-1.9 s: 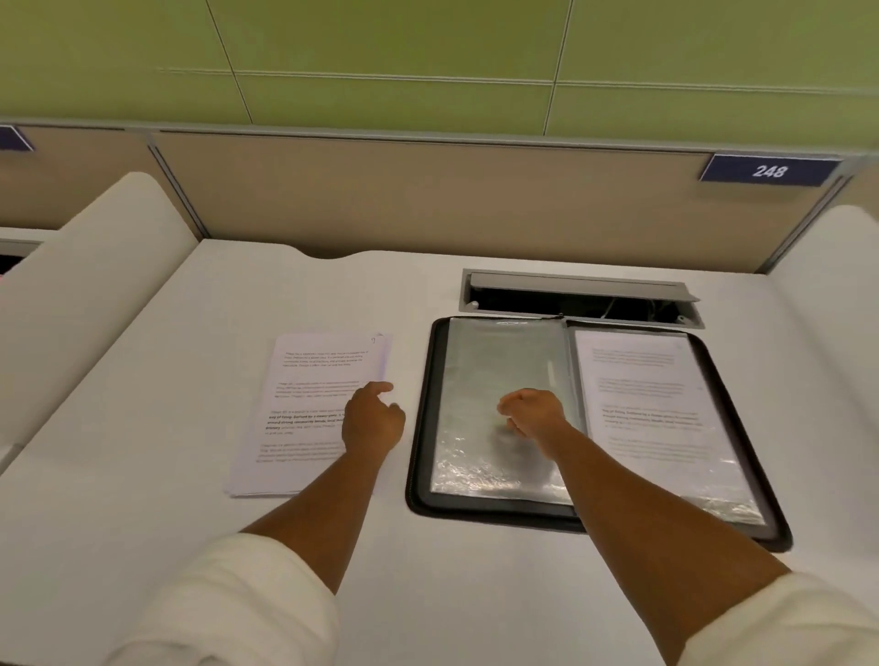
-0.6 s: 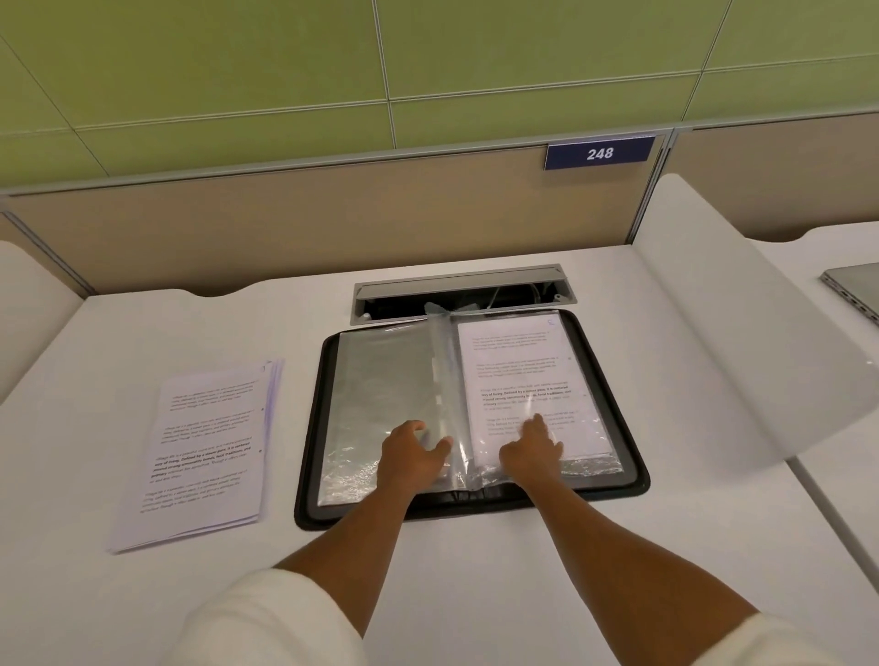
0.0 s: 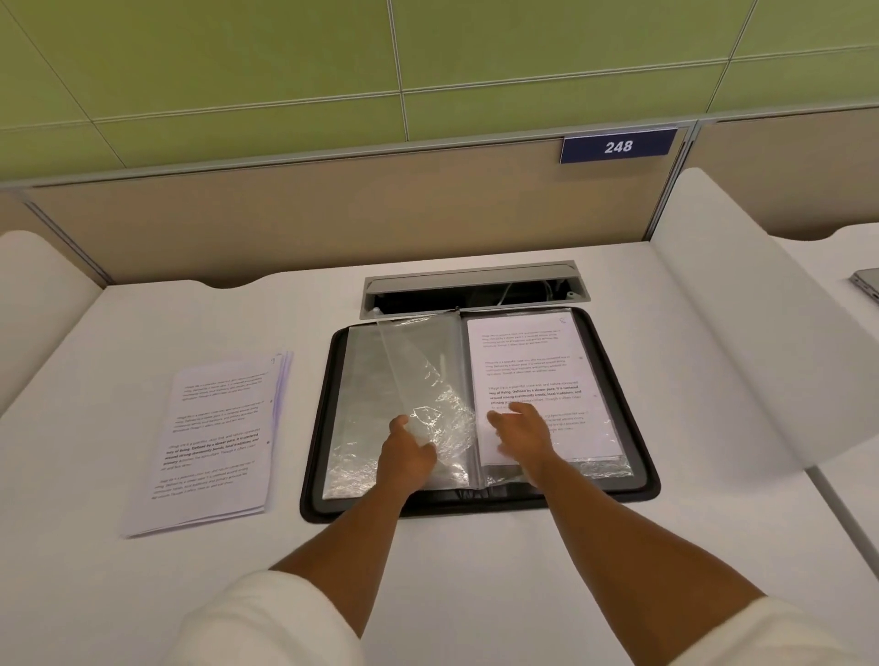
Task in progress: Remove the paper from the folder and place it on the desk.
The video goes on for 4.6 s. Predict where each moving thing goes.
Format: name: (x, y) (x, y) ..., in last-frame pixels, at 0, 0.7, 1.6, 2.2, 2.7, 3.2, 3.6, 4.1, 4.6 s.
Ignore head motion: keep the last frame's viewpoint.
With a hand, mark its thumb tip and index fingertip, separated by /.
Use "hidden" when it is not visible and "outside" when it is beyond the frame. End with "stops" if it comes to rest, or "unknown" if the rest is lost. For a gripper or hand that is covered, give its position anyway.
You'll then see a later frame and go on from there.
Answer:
printed sheet marked 2: (538, 384) (538, 384) (538, 384) (534, 383) (539, 393) (543, 419) (544, 416) (543, 417) (546, 440)
clear plastic sleeve: (427, 401) (404, 410) stops
left hand: (428, 446)/(406, 417) (428, 381)/(424, 373) (528, 453)/(526, 444) (509, 430)/(507, 424) (477, 446)/(482, 445) (476, 474)/(479, 473) (493, 485)/(489, 505) (496, 485)/(488, 505) (498, 516)/(496, 516)
right hand: (490, 416)/(507, 407) (436, 413)/(434, 417) (571, 456)/(571, 443) (531, 482)/(528, 454) (529, 490)/(542, 439) (552, 506)/(555, 473) (549, 503)/(544, 454) (542, 499)/(543, 448) (543, 529)/(533, 472)

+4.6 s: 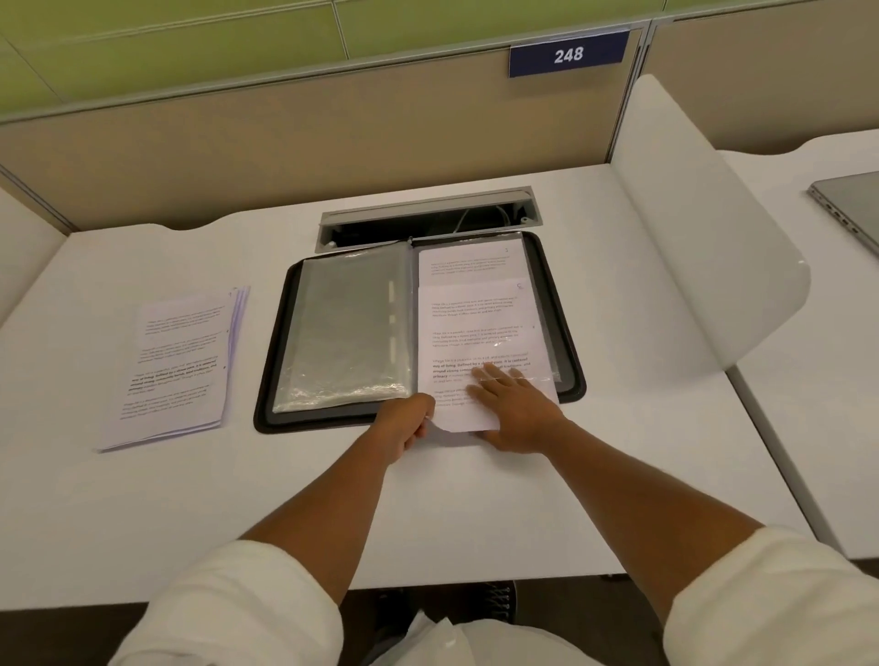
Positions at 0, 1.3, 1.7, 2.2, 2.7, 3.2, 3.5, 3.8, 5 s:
printed sheet marked 2: (485, 354) (497, 447) (503, 474) (529, 514) (480, 436) (401, 356) (337, 334) (284, 332) (174, 368)
left hand: (428, 418)/(426, 417) (440, 411)/(432, 424) (440, 429)/(438, 433) (436, 434)/(435, 430) (422, 410)/(422, 407) (341, 379)/(349, 373) (287, 355)/(292, 353) (218, 351)/(232, 350) (101, 393)/(101, 396)
right hand: (472, 429)/(468, 381) (542, 427)/(554, 424) (535, 399)/(548, 403) (556, 435)/(558, 421) (521, 384)/(519, 367) (443, 318)/(451, 317) (383, 338)/(383, 327) (324, 330)/(330, 325) (229, 351)/(233, 348)

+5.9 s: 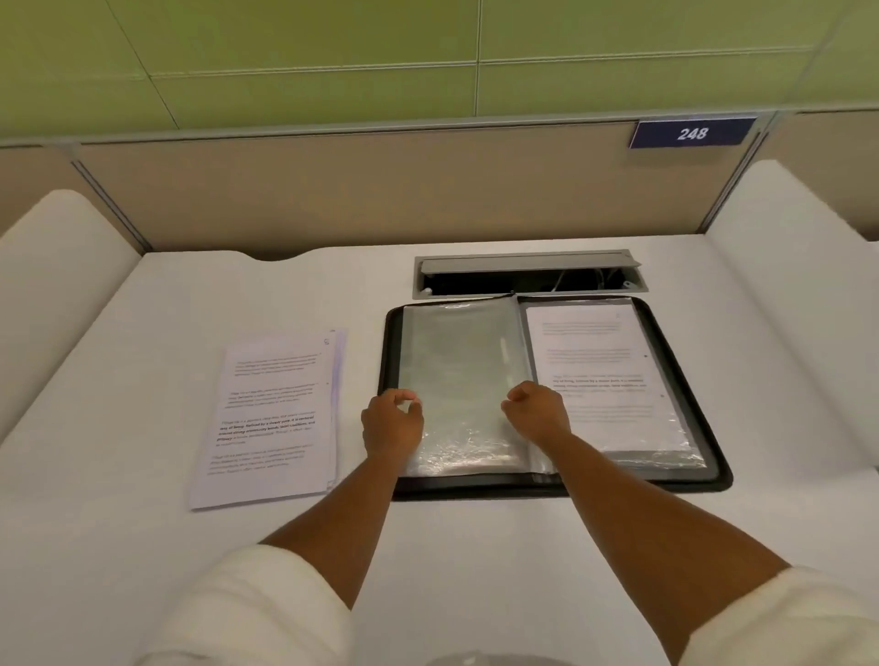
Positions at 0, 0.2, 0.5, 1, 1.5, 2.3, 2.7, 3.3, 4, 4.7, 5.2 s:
printed sheet marked 1: (604, 376) (604, 376) (604, 376) (604, 376) (604, 376) (604, 376) (602, 371) (606, 377) (619, 434) (622, 475) (637, 513)
clear plastic sleeve: (608, 384) (608, 384) (604, 383) (524, 381) (470, 388) (462, 385) stops
left hand: (415, 398)/(412, 395) (465, 405)/(460, 397) (520, 416)/(504, 402) (532, 422)/(509, 408) (502, 436)/(459, 383) (599, 451)/(593, 441) (577, 428)/(581, 430) (583, 452)/(571, 463) (583, 482)/(579, 499) (599, 542)/(587, 539) (585, 512)/(582, 517)
right hand: (510, 405)/(506, 398) (555, 413)/(562, 398) (615, 436)/(663, 424) (605, 431)/(623, 407) (564, 401)/(565, 389) (636, 461)/(630, 455) (620, 475)/(607, 456) (638, 443)/(623, 408) (659, 503)/(669, 513) (701, 474)/(719, 470) (708, 511)/(720, 513)

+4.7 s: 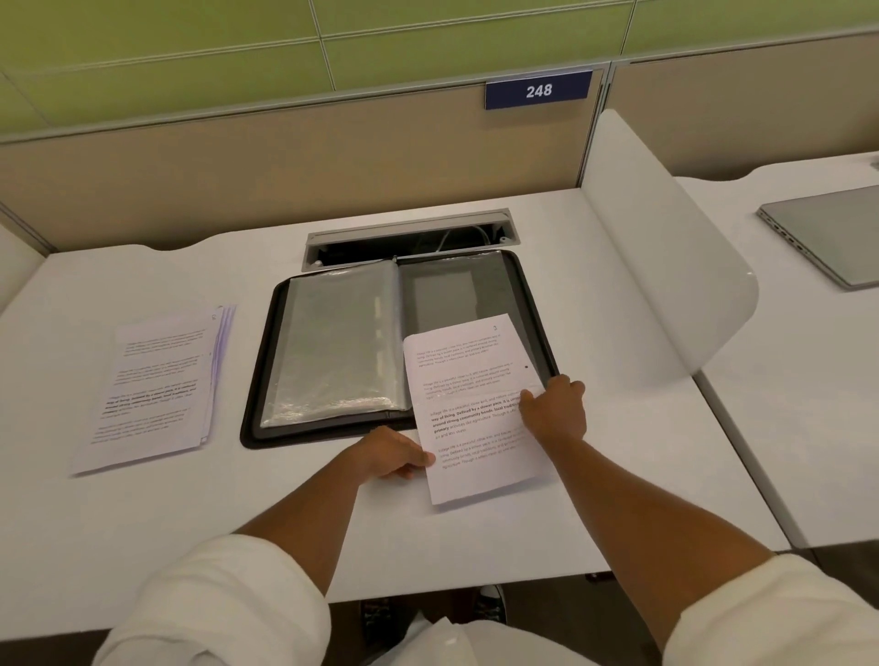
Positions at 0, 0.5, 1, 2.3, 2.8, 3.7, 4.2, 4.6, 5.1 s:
printed sheet marked 1: (477, 406) (491, 439) (502, 479) (413, 388) (316, 356) (171, 376) (156, 388) stops
left hand: (433, 460)/(428, 460) (426, 437)/(425, 443) (437, 444)/(430, 451) (370, 405)/(374, 394) (266, 372)/(270, 370) (95, 402)/(107, 404) (74, 418)/(70, 423) (149, 380)/(147, 379) (250, 372)/(249, 367)
right hand: (527, 393)/(548, 389) (536, 425)/(545, 425) (531, 430)/(543, 427) (450, 358)/(452, 343) (366, 361)/(359, 347) (220, 359)/(219, 353) (205, 369)/(207, 364) (255, 353)/(253, 348) (331, 351)/(335, 342)

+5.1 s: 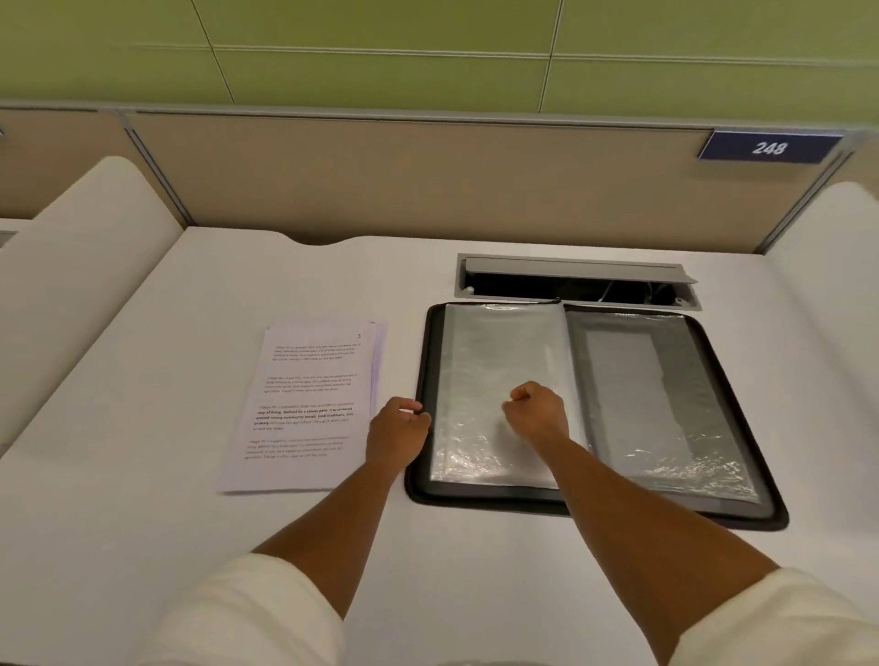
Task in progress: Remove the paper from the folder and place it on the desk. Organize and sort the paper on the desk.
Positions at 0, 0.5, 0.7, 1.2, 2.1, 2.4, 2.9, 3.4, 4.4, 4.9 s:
bunch of clear plastic sleeves: (504, 393) (504, 393) (513, 394) (579, 376) (634, 401) (643, 402) stops
left hand: (425, 413)/(419, 405) (469, 420)/(434, 409) (480, 421)/(462, 423) (601, 390)/(596, 396) (624, 446)/(614, 411) (620, 446)/(617, 416) (606, 439)/(603, 415) (482, 422)/(476, 399) (309, 402)/(307, 390) (264, 412)/(239, 409)
right hand: (513, 405)/(512, 394) (558, 432)/(564, 416) (546, 433)/(563, 415) (607, 355)/(592, 375) (720, 400)/(723, 398) (695, 444)/(695, 414) (658, 430)/(664, 406) (512, 408)/(520, 381) (367, 391)/(383, 371) (369, 404)/(377, 397)

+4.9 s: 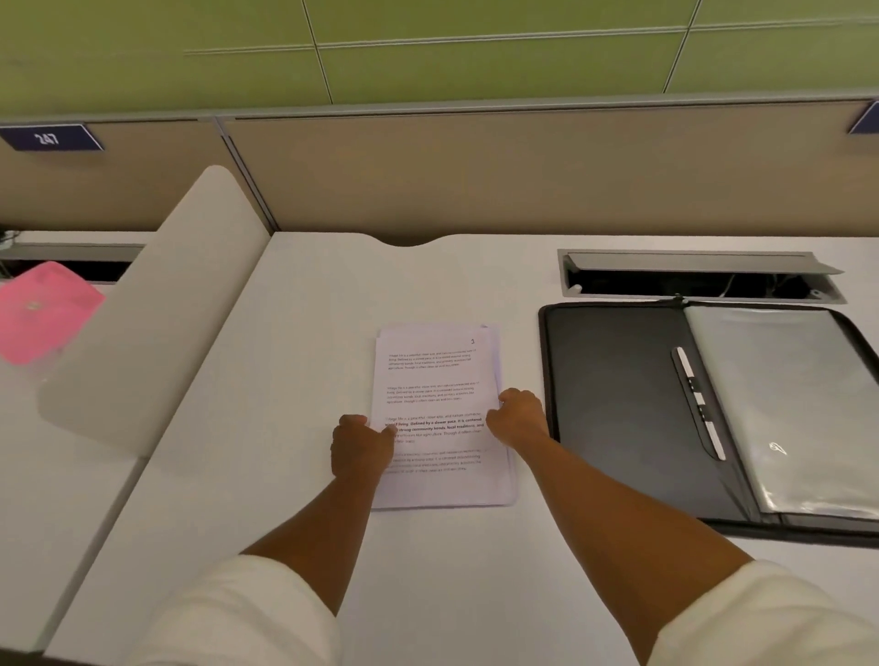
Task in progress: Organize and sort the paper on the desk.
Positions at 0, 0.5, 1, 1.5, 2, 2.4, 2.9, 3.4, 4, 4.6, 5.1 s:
printed sheet marked 1: (437, 415) (436, 416) (417, 400) (352, 355) (300, 313) (281, 314) stops
left hand: (392, 425)/(362, 421) (375, 424)/(373, 420) (354, 394)/(364, 404) (291, 357)/(298, 357) (250, 340)/(243, 338) (264, 341)/(239, 323) (285, 341)/(270, 322) (291, 330)/(279, 315) (364, 353)/(356, 353) (396, 379)/(377, 364) (474, 366)/(472, 376)
right hand: (498, 415)/(501, 406) (493, 410)/(507, 399) (473, 376)/(509, 376) (409, 362)/(403, 356) (344, 303)/(348, 303) (323, 324)/(323, 315) (305, 341)/(313, 331) (316, 325)/(328, 310) (445, 343)/(460, 328) (504, 390)/(504, 380) (491, 382)/(478, 380)

